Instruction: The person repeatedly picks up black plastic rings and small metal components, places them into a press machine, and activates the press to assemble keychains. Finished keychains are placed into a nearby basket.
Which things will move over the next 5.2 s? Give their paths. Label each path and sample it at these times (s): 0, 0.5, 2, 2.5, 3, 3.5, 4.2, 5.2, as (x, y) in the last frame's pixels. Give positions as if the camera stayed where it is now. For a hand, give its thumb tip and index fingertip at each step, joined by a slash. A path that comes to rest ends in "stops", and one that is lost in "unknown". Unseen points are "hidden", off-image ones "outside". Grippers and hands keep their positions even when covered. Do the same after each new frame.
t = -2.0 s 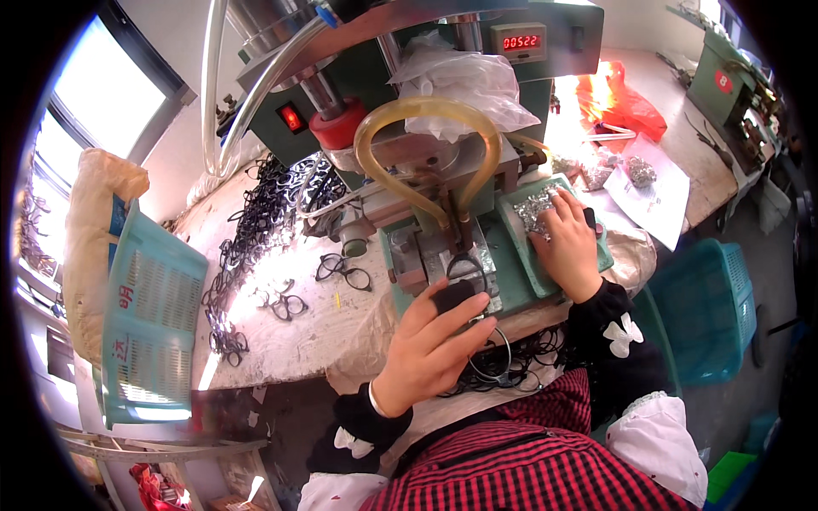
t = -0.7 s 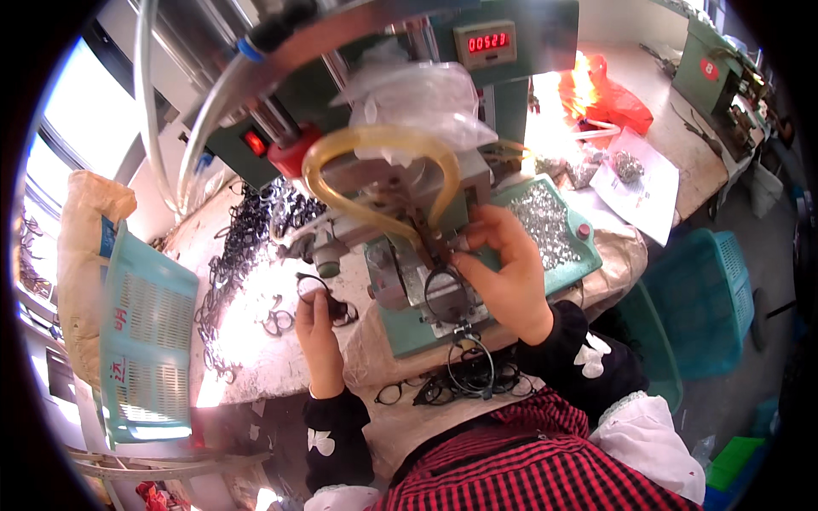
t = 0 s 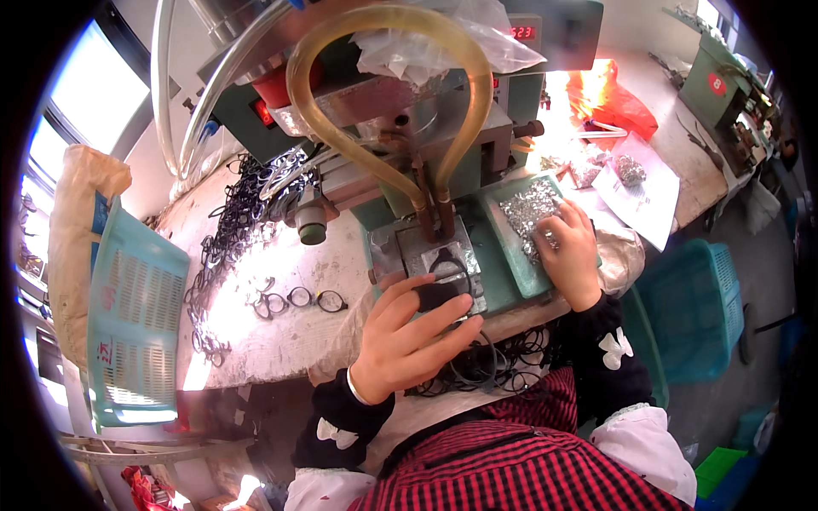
black plastic eyeglass frame: (316, 299) (316, 299) (257, 276) (460, 321) (461, 322) (461, 322) (461, 322) hidden
black plastic eyeglass frame: hidden hidden hidden (271, 294) (271, 294) (298, 284) (321, 309) (461, 323)
left hand: (454, 329)/(476, 321) (382, 353)/(387, 342) (245, 284)/(254, 273) (463, 333)/(477, 321) (264, 354)/(261, 347) (289, 293)/(286, 282) (298, 292)/(321, 296) (387, 328)/(385, 321)
right hand: (543, 234)/(545, 224) (528, 217)/(530, 208) (447, 260)/(456, 211) (538, 242)/(538, 231) (565, 221)/(563, 210) (575, 250)/(577, 241) (447, 250)/(456, 204) (563, 224)/(562, 218)

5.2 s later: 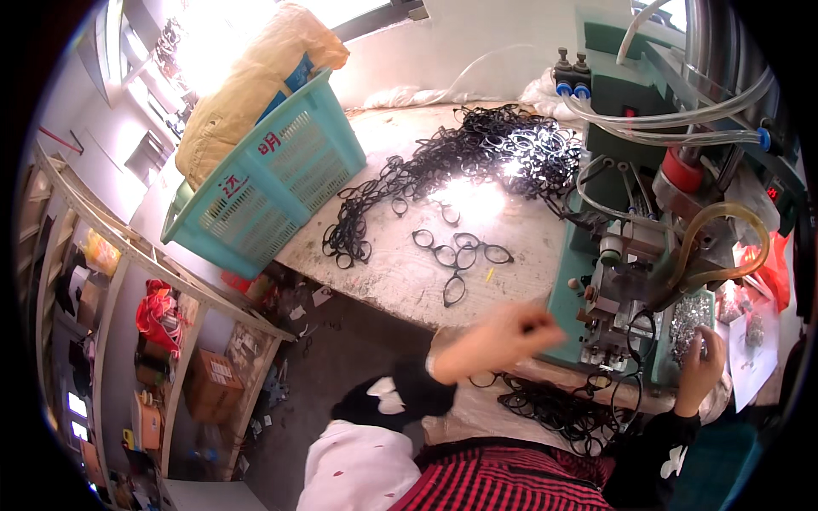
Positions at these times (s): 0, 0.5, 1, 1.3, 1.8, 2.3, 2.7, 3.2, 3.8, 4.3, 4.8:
black plastic eyeglass frame: (435, 248) (435, 248) (471, 271) (492, 242) (630, 369) (633, 371) (633, 371) (633, 371) (633, 371) hidden hidden
black plastic eyeglass frame: (459, 273) (459, 273) (459, 273) (459, 273) (459, 273) (459, 273) (416, 251) (476, 251) (605, 258) (640, 371) (638, 368)
left hand: (549, 339)/(546, 332) (394, 226)/(372, 211) (473, 280)/(480, 274) (488, 239)/(490, 240) (607, 371)/(637, 376) (555, 364)/(579, 361) (403, 258)/(403, 246) (477, 259)/(472, 258) (573, 251)/(582, 230) (611, 371)/(633, 377) (523, 351)/(538, 338)
right hand: (700, 341)/(701, 336) (694, 345)/(698, 337) (665, 326)/(682, 301) (647, 309)/(669, 278) (683, 337)/(693, 326) (680, 318)/(680, 321) (702, 320)/(703, 314) (685, 353)/(690, 346) (649, 305)/(674, 279) (679, 341)/(687, 332) (696, 332)/(701, 324)

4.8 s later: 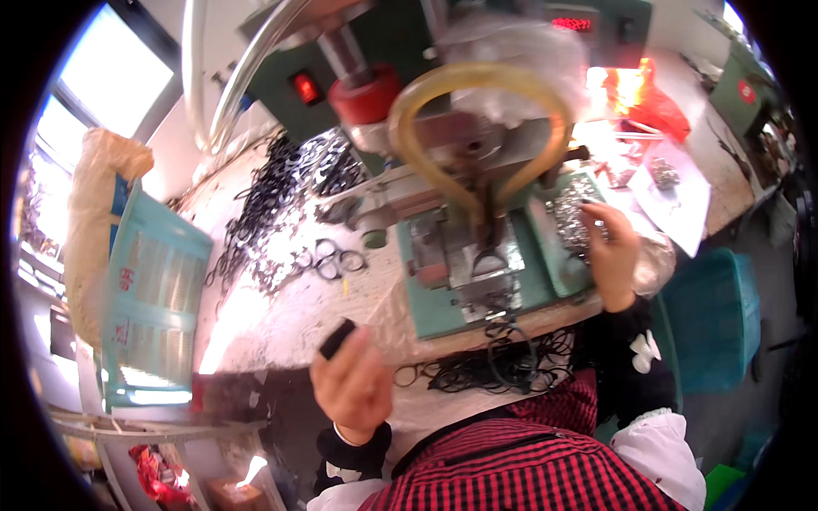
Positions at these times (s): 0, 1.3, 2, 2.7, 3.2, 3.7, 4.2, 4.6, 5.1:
black plastic eyeglass frame: (317, 264) (320, 248) (501, 324) (502, 324) (502, 324) (502, 324) hidden hidden hidden
black plastic eyeglass frame: hidden hidden hidden (346, 246) (332, 255) (333, 247) (497, 320) (509, 331) (504, 321)
left hand: (381, 357)/(376, 344) (306, 276)/(305, 245) (494, 330)/(512, 323) (341, 227)/(316, 230) (335, 244)/(332, 244) (328, 264)/(317, 235) (486, 329)/(511, 322) (479, 361)/(515, 349) (301, 287)/(299, 274)
right hand: (587, 220)/(588, 209) (487, 249)/(504, 187) (561, 236)/(559, 227) (577, 222)/(578, 214) (548, 239)/(550, 224) (486, 241)/(496, 203) (567, 236)/(574, 218) (581, 234)/(578, 224) (586, 224)/(584, 214)

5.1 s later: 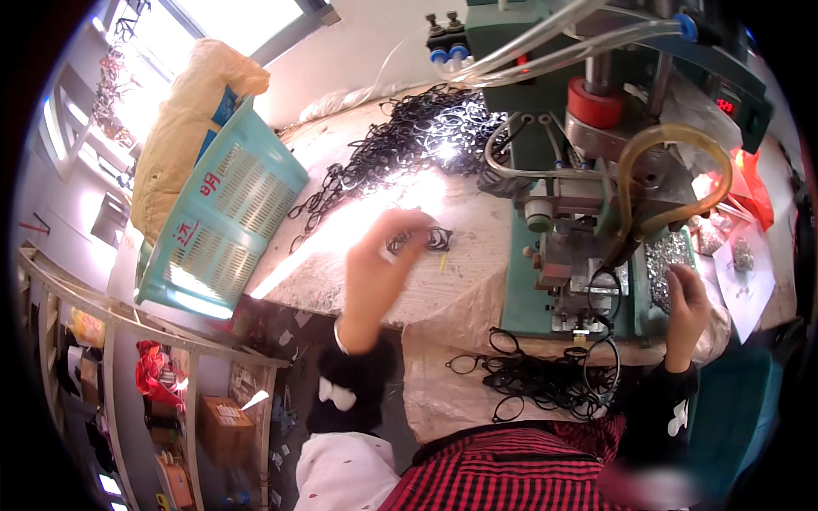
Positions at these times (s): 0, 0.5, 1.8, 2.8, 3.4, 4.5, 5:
black plastic eyeglass frame: hidden (395, 200) (595, 332) (596, 337) (596, 337) hidden hidden
black plastic eyeglass frame: hidden hidden (492, 279) (443, 262) (479, 264) (602, 334) (602, 334)
left hand: (416, 247)/(418, 233) (381, 204)/(388, 194) (602, 316)/(606, 339) (431, 278)/(439, 259) (483, 265)/(494, 232) (507, 366)/(528, 358) (383, 220)/(375, 230)
right hand: (673, 277)/(674, 267) (666, 301)/(668, 290) (654, 259)/(657, 257) (669, 307)/(673, 300) (608, 264)/(626, 234) (678, 273)/(682, 266) (669, 283)/(672, 276)

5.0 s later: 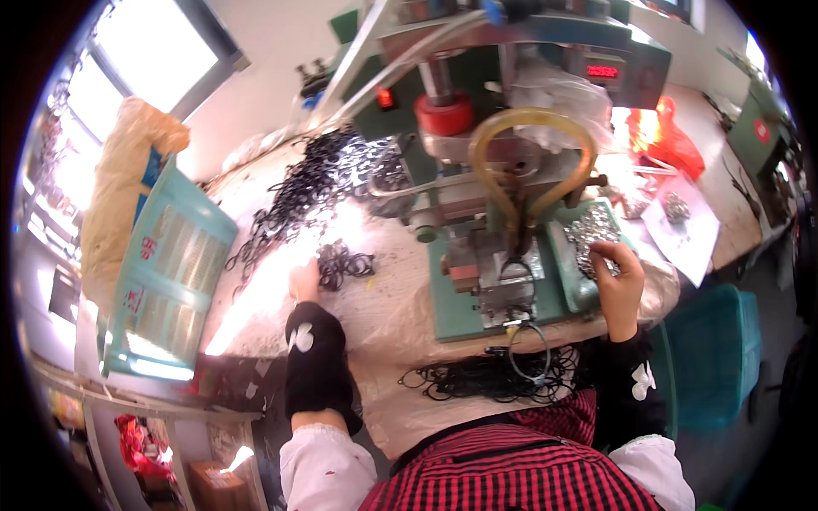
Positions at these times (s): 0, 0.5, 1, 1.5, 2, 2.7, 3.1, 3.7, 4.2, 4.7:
black plastic eyeglass frame: hidden (356, 263) (450, 311) (523, 321) (522, 321) (522, 321) (522, 321) hidden hidden hidden
black plastic eyeglass frame: hidden hidden hidden hidden hidden (353, 271) (360, 266) (528, 328) (520, 319) (520, 319)
left hand: (312, 257)/(306, 268) (347, 251)/(351, 254) (471, 339)/(482, 326) (513, 331)/(540, 322) (312, 263)/(300, 256) (373, 255)/(371, 253) (353, 270)/(353, 257) (515, 332)/(539, 322) (319, 312)/(315, 300) (340, 282)/(334, 280)
right hand: (595, 255)/(597, 248) (525, 249)/(538, 220) (527, 279)/(533, 229) (594, 257)/(598, 252) (599, 254)/(601, 245) (547, 261)/(554, 240) (515, 253)/(526, 219) (595, 262)/(600, 256) (623, 249)/(616, 243) (603, 261)/(605, 253)

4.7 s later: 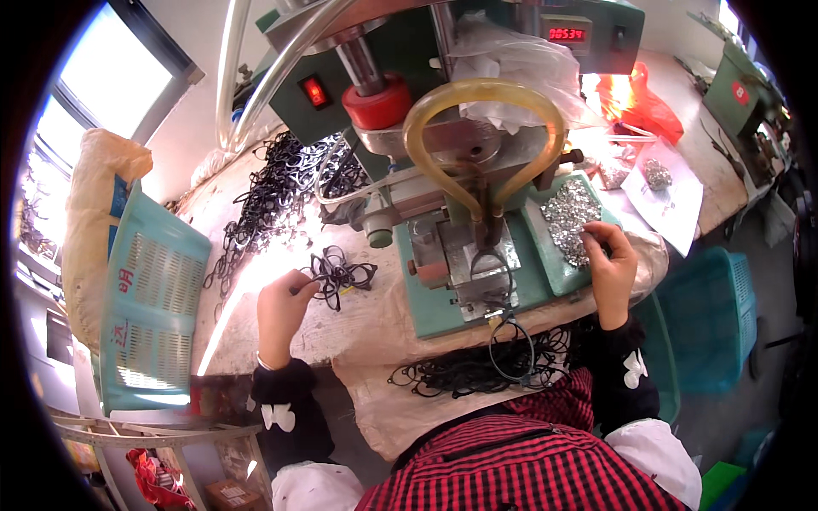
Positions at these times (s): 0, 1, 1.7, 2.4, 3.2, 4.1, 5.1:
black plastic eyeglass frame: (317, 277) (447, 371) (502, 308) (496, 315) hidden hidden hidden
black plastic eyeglass frame: hidden hidden hidden (326, 292) (296, 311) (288, 260) (503, 318)
left hand: (314, 288)/(307, 287) (504, 392)/(477, 392) (528, 381)/(521, 370) (328, 289)/(324, 282) (276, 296)/(308, 292) (288, 228)/(307, 203) (502, 317)/(521, 336)
right hand: (585, 238)/(586, 229) (503, 262)/(501, 222) (580, 234)/(581, 227) (589, 241)/(590, 231) (487, 243)/(498, 202) (481, 246)/(505, 193) (567, 219)/(567, 212)

